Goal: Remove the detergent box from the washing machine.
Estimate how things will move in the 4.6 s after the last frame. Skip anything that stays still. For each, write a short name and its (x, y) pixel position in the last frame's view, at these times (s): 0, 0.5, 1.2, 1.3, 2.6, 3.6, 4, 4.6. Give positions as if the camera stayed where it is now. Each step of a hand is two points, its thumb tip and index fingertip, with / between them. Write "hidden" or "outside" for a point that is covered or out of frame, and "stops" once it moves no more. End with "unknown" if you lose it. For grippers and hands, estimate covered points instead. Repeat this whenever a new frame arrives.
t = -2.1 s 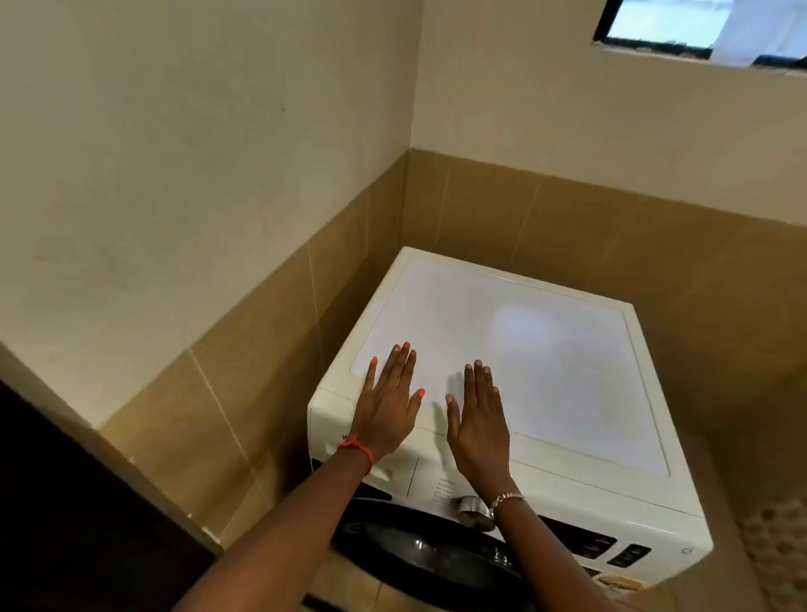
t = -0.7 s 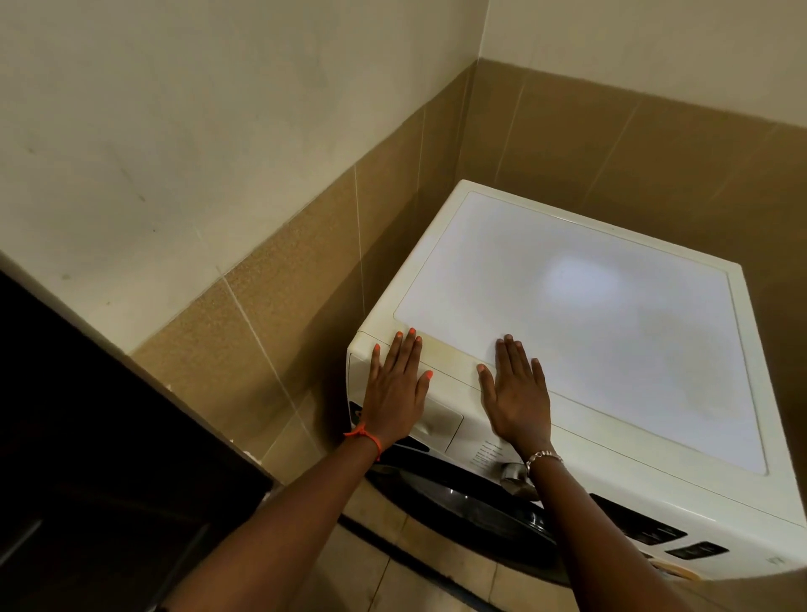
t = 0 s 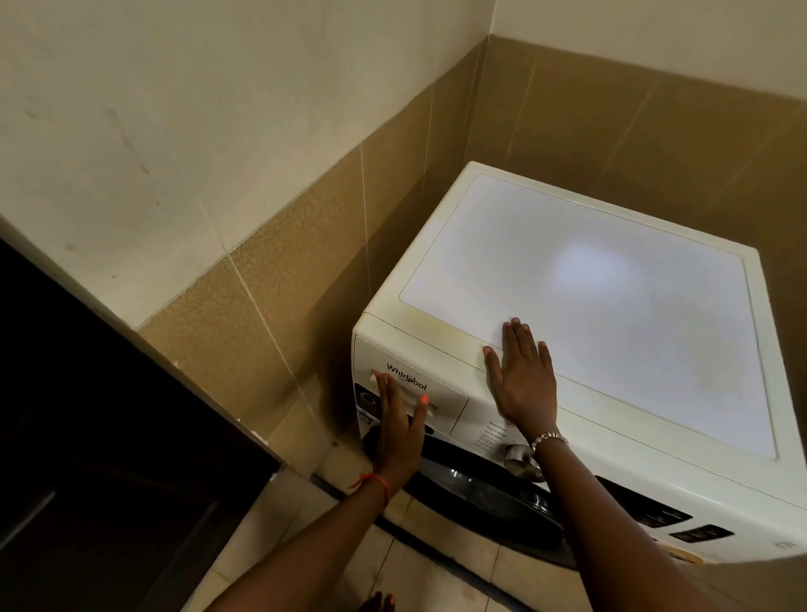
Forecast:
white plastic detergent drawer: (406, 385) (407, 386) (398, 403) (396, 409) (367, 486) (327, 488) (330, 482) (303, 538)
left hand: (425, 396)/(386, 368) (400, 363)/(408, 365) (384, 390)/(399, 390) (382, 395)/(395, 396) (346, 460)/(362, 450) (350, 459)/(364, 455) (349, 458)/(363, 456) (334, 484)/(351, 481)
right hand: (491, 350)/(510, 324) (491, 350)/(509, 324) (491, 351)/(509, 324) (490, 351)/(509, 324) (490, 352)/(510, 327) (425, 408)/(436, 382) (427, 415)/(433, 387) (416, 441)/(432, 396)

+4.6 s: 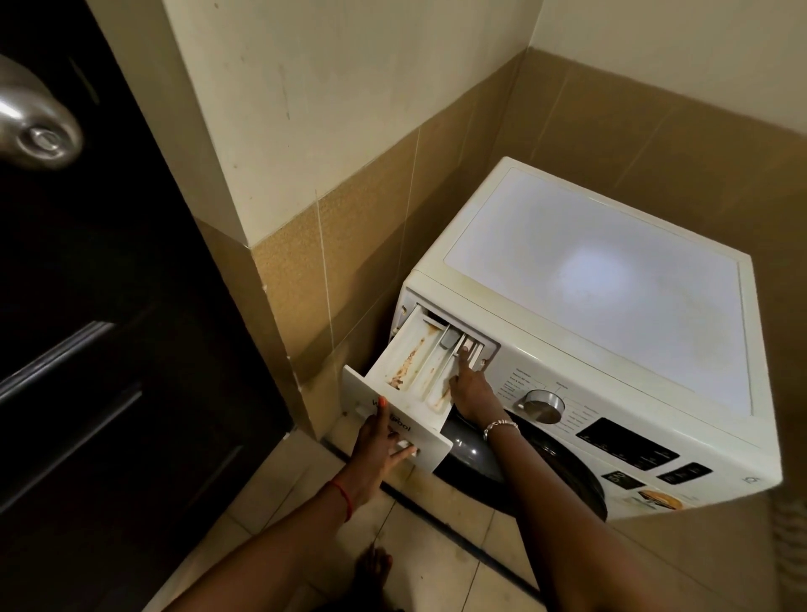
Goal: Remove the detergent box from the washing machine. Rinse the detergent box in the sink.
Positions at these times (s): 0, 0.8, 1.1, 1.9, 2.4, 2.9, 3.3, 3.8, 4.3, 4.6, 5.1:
white plastic detergent drawer: (419, 375) (459, 480) (639, 577) hidden hidden hidden hidden hidden hidden hidden hidden
left hand: (386, 401)/(395, 405) (416, 507)/(405, 490) (573, 608)/(539, 534) outside unknown
right hand: (452, 379)/(467, 345) (546, 467)/(601, 446) outside unknown

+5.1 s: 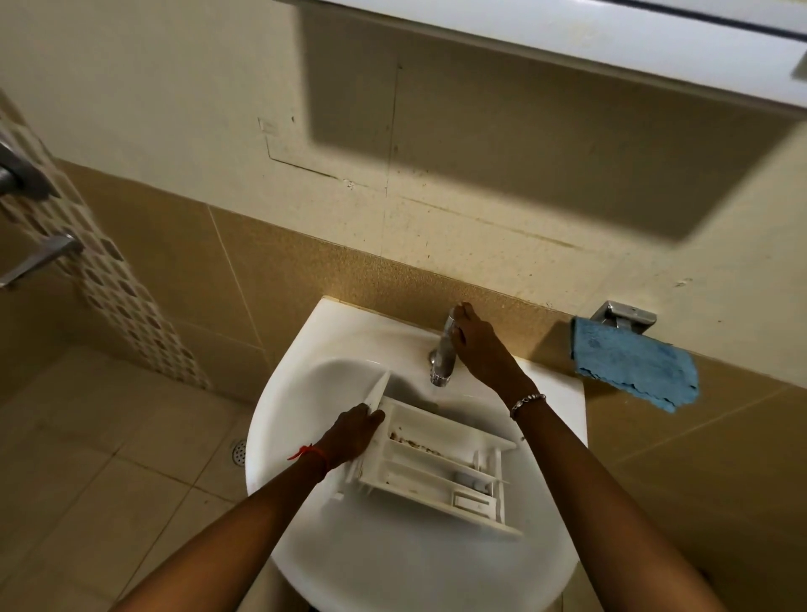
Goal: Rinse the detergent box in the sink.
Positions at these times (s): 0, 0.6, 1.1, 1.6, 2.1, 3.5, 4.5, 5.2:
left hand: (382, 413)/(379, 422) (388, 402)/(391, 420) (384, 398)/(391, 419) (382, 401)/(392, 417) (386, 395)/(390, 418) (378, 397)/(394, 413) stops
right hand: (455, 332)/(454, 309) (457, 328)/(456, 302) (467, 374)/(459, 372) (428, 387)/(426, 377) (422, 398)/(409, 405) (431, 387)/(417, 386) (427, 396)/(426, 390) (455, 393)/(441, 401)

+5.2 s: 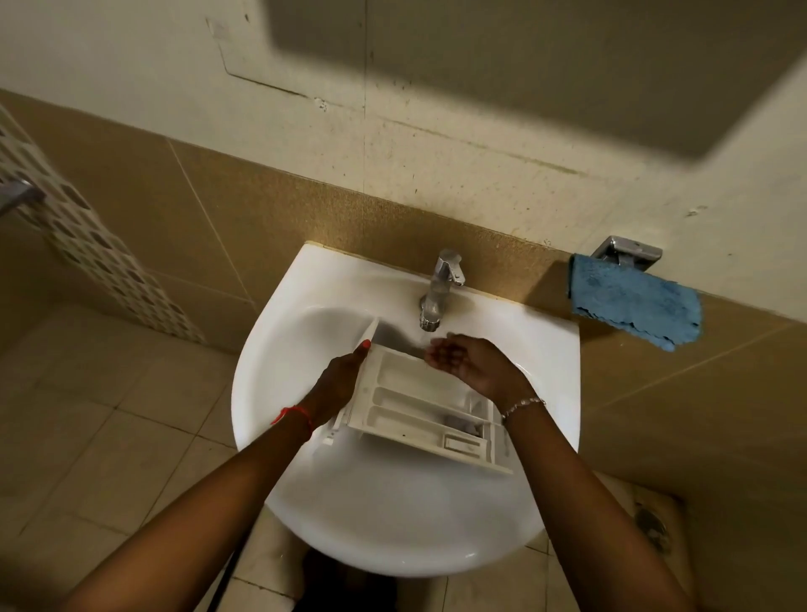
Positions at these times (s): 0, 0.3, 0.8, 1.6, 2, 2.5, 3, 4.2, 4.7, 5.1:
right hand: (446, 339)/(432, 347) (418, 337)/(416, 328) (420, 431)/(430, 436) (401, 385)/(395, 396) (435, 354)/(425, 367) (413, 328)/(417, 324) (423, 359)/(418, 374) (413, 407)/(430, 435) (380, 404)/(379, 402) (447, 354)/(434, 364)

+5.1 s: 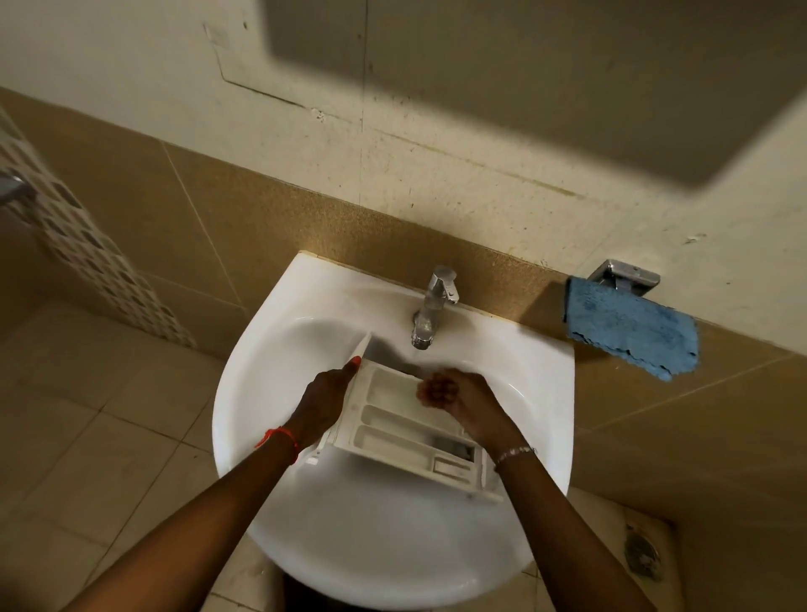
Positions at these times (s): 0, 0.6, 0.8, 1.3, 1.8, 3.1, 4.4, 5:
right hand: (439, 372)/(425, 382) (391, 378)/(393, 380) (368, 423)/(366, 445) (392, 446)/(401, 467) (421, 361)/(403, 362) (420, 348)/(405, 343) (389, 376)/(391, 381) (423, 349)/(407, 354)

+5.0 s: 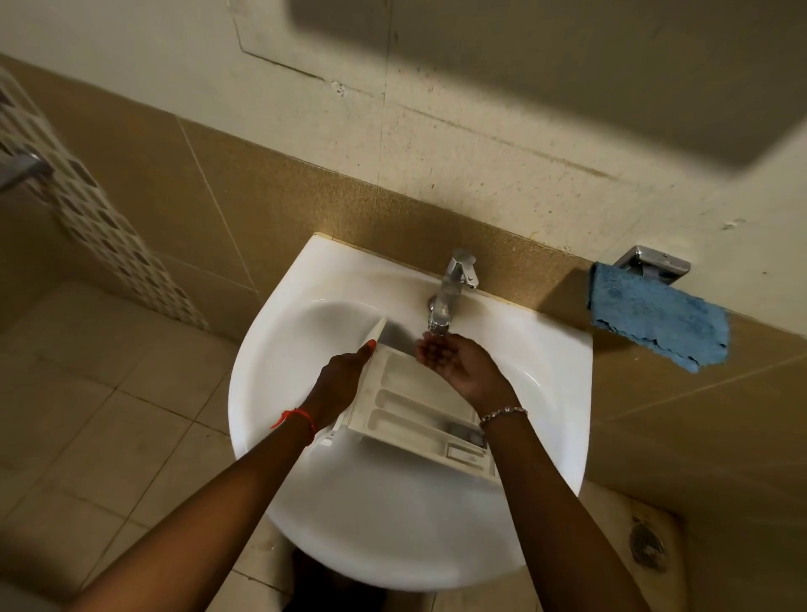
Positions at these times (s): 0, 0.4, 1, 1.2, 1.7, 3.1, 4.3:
left hand: (371, 338)/(378, 369) (371, 340)/(378, 371) (373, 341)/(377, 376) (384, 344)/(381, 371) (354, 323)/(364, 332) (361, 344)/(375, 349) (361, 343)/(351, 339)
right hand: (439, 335)/(423, 339) (405, 350)/(401, 349) (464, 372)/(453, 366) (467, 385)/(460, 373) (473, 392)/(468, 382) (455, 345)/(461, 336) (514, 390)/(511, 425)

